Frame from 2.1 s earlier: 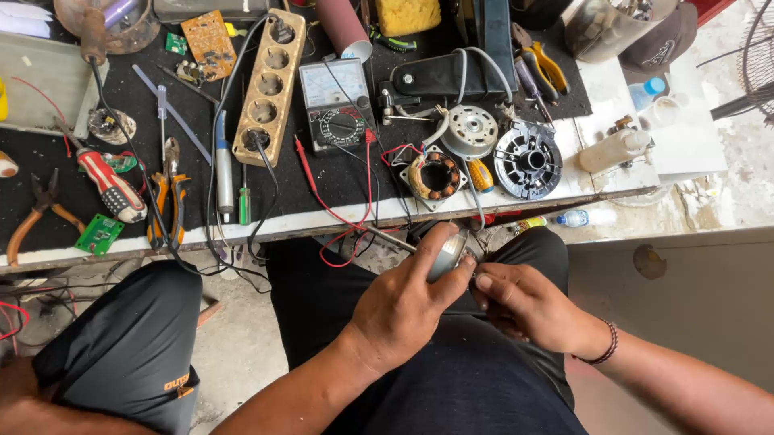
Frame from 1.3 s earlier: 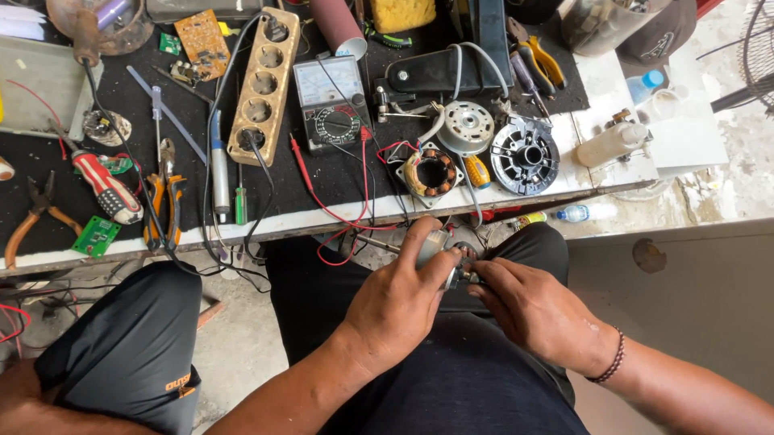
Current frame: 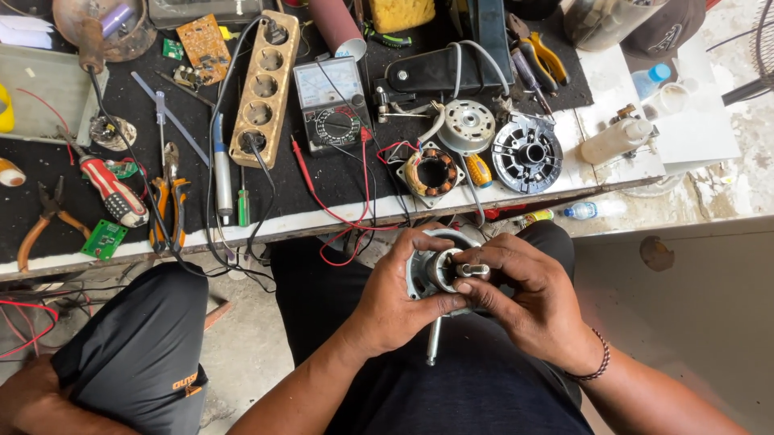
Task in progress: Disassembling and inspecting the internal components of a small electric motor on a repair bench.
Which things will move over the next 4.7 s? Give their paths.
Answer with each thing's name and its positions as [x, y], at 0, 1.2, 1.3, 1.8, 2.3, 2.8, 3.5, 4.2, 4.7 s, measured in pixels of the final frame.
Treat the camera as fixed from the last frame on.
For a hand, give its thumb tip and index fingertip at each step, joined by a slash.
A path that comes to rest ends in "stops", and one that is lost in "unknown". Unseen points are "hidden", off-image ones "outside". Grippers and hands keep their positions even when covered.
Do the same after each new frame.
silver motor housing with rotor shaft: [438, 269] [442, 241] [438, 236] [439, 243] [445, 246] [444, 249] [442, 249] [447, 254] [451, 256]
small metal bushing: [462, 269] hidden hidden hidden hidden [482, 283] [486, 277] [476, 281] [489, 272]
left hand: [468, 300]/[447, 247] [430, 265]/[462, 251] [426, 262]/[455, 249] [426, 274]/[459, 254] [430, 275]/[466, 258] [432, 274]/[464, 257] [446, 266]/[464, 254] [444, 261]/[466, 257] [447, 276]/[464, 277]
right hand: [463, 287]/[458, 261] [464, 283]/[472, 285] [462, 283]/[464, 268] [463, 291]/[461, 277] [474, 297]/[482, 298] [474, 292]/[481, 275] [470, 284]/[481, 269] [482, 273]/[481, 311] [469, 303]/[477, 307]

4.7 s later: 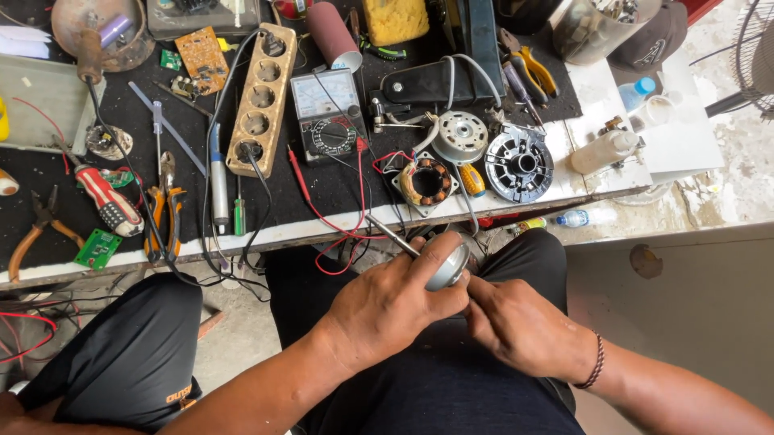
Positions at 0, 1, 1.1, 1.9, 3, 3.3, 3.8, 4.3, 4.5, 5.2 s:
silver motor housing with rotor shaft: [445, 263] [387, 235] [389, 232] [381, 249] [382, 252] [380, 253] [377, 252] [341, 218] [323, 188] [331, 185]
small metal bushing: [483, 280] [509, 263] [514, 255] [515, 253] [520, 262] [523, 266] [528, 265] [530, 261] [529, 268] [508, 266]
left hand: [441, 284]/[458, 285] [404, 262]/[400, 223] [404, 261]/[395, 219] [403, 272]/[379, 229] [402, 276]/[378, 234] [401, 276]/[377, 234] [398, 275]/[373, 234] [361, 236]/[342, 204] [341, 205]/[322, 176] [355, 204]/[333, 148]
right hand: [463, 311]/[471, 314] [496, 273]/[484, 265] [505, 271]/[488, 246] [530, 257]/[502, 238] [531, 280]/[516, 249] [533, 284]/[518, 254] [534, 284]/[528, 254] [540, 279]/[531, 250] [539, 282]/[529, 256] [517, 278]/[511, 262]

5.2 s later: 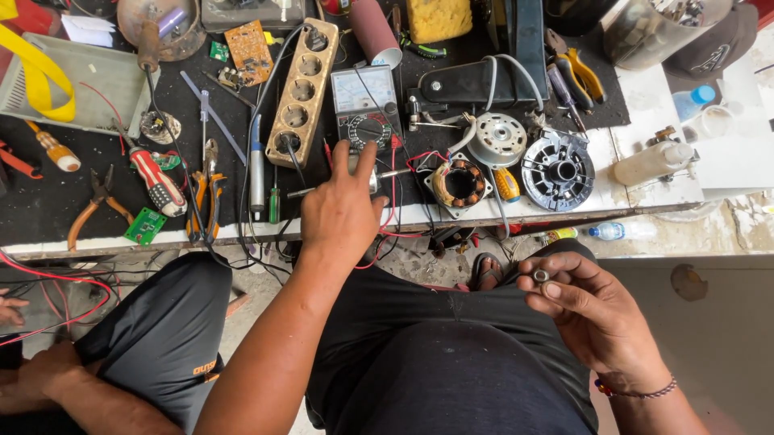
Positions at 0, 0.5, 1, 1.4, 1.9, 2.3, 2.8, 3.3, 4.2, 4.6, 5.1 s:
small metal bushing: [541, 275] [543, 273] [546, 271] [594, 239] hidden hidden hidden [604, 114] stops
round black ribbed plastic cover: [558, 173] [558, 173] [558, 173] [558, 173] [558, 173] [558, 173] [558, 173] [573, 159] [418, 13] [437, 4] [639, 55]
left hand: [387, 201]/[370, 145] [393, 202]/[374, 149] [400, 196]/[367, 146] [403, 218]/[374, 139] [404, 209]/[360, 141] [382, 244]/[359, 205] [360, 256]/[340, 228] [391, 297]/[382, 271] [361, 296]/[352, 276] [354, 298]/[346, 278] [388, 298]/[381, 295]
right hand: [548, 289]/[544, 272] [552, 286]/[546, 268] [555, 284]/[551, 267] [602, 251]/[600, 233] [618, 121]/[616, 107] [599, 117]/[614, 114] [562, 165]/[570, 140] [574, 169]/[580, 148] [423, 24]/[419, 0] [443, 10]/outside [636, 63]/[641, 35]

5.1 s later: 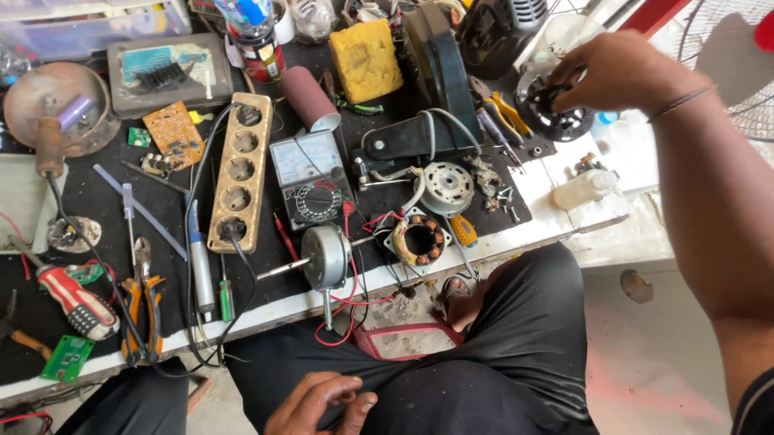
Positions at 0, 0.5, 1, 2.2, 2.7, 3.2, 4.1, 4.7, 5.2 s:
round black ribbed plastic cover: [554, 101] [441, 77] [356, 74] [390, 107] stops
long screwdriver with clear amber handle: hidden hidden hidden hidden hidden hidden [378, 206] [366, 363] [347, 405]
left hand: [370, 384]/[361, 380] [358, 388]/[369, 387] [386, 291]/[377, 284] [363, 331]/[371, 307] [361, 294]/[347, 246] [351, 290]/[346, 245] [401, 319]/[376, 292] [379, 351]/[405, 351] [364, 390]/[385, 382]
right hand: [552, 108]/[551, 83] [450, 86]/[445, 61] [357, 88]/[351, 61] [348, 141]/[344, 141] [349, 141]/[348, 138] [331, 130]/[336, 129] [474, 233]/[471, 221] [465, 214]/[482, 185] [446, 211]/[466, 177]

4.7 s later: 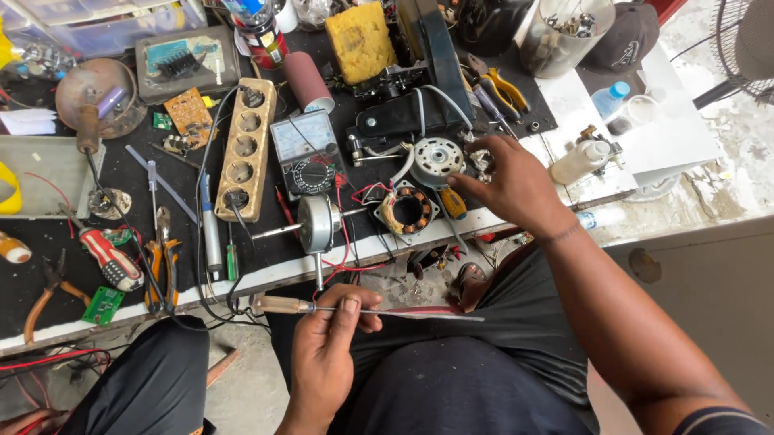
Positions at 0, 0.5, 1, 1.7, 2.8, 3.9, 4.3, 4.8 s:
long screwdriver with clear amber handle: [339, 309] [321, 347] [338, 323] [333, 325] [333, 323] [331, 324] [336, 323] [340, 325]
perforated silver motor end cap: [437, 161] [441, 161] [500, 198] [499, 202] [505, 201] [486, 207] [485, 206] [485, 201]
left hand: [349, 299]/[377, 302] [336, 334]/[360, 331] [357, 312]/[378, 312] [351, 314]/[371, 312] [350, 312]/[370, 310] [349, 314]/[369, 312] [354, 312]/[374, 311] [358, 315]/[377, 317]
right hand: [447, 180]/[468, 153] [432, 179]/[454, 147] [514, 208]/[519, 188] [493, 224]/[518, 184] [496, 223]/[530, 187] [465, 226]/[499, 184] [468, 229]/[503, 180] [465, 227]/[503, 178]

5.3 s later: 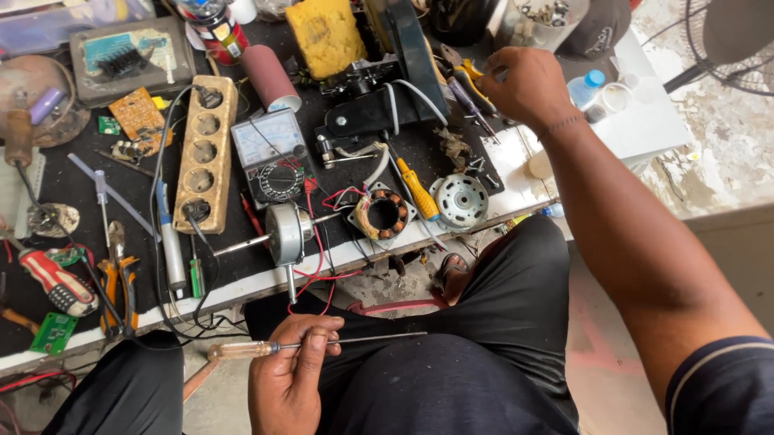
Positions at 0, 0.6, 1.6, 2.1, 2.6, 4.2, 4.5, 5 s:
long screwdriver with clear amber handle: [295, 346] [326, 246] [460, 139] [466, 148] [463, 153] [467, 142] [472, 145] [501, 153]
yellow and black pliers: [468, 76] [461, 64] [469, 47] [505, 41] [645, 64] outside outside outside
left hand: [315, 330]/[340, 328] [370, 234]/[387, 227] [477, 148]/[482, 139] [481, 156]/[481, 153] [478, 159]/[484, 156] [484, 154]/[485, 151] [486, 154]/[488, 149] [512, 168]/[494, 173]
right hand: [477, 78]/[484, 70] [461, 80]/[489, 84] [458, 68]/[490, 59] [495, 2]/[484, 20] [675, 30]/[606, 25] outside/[732, 141] outside/[727, 140] outside/[764, 192]

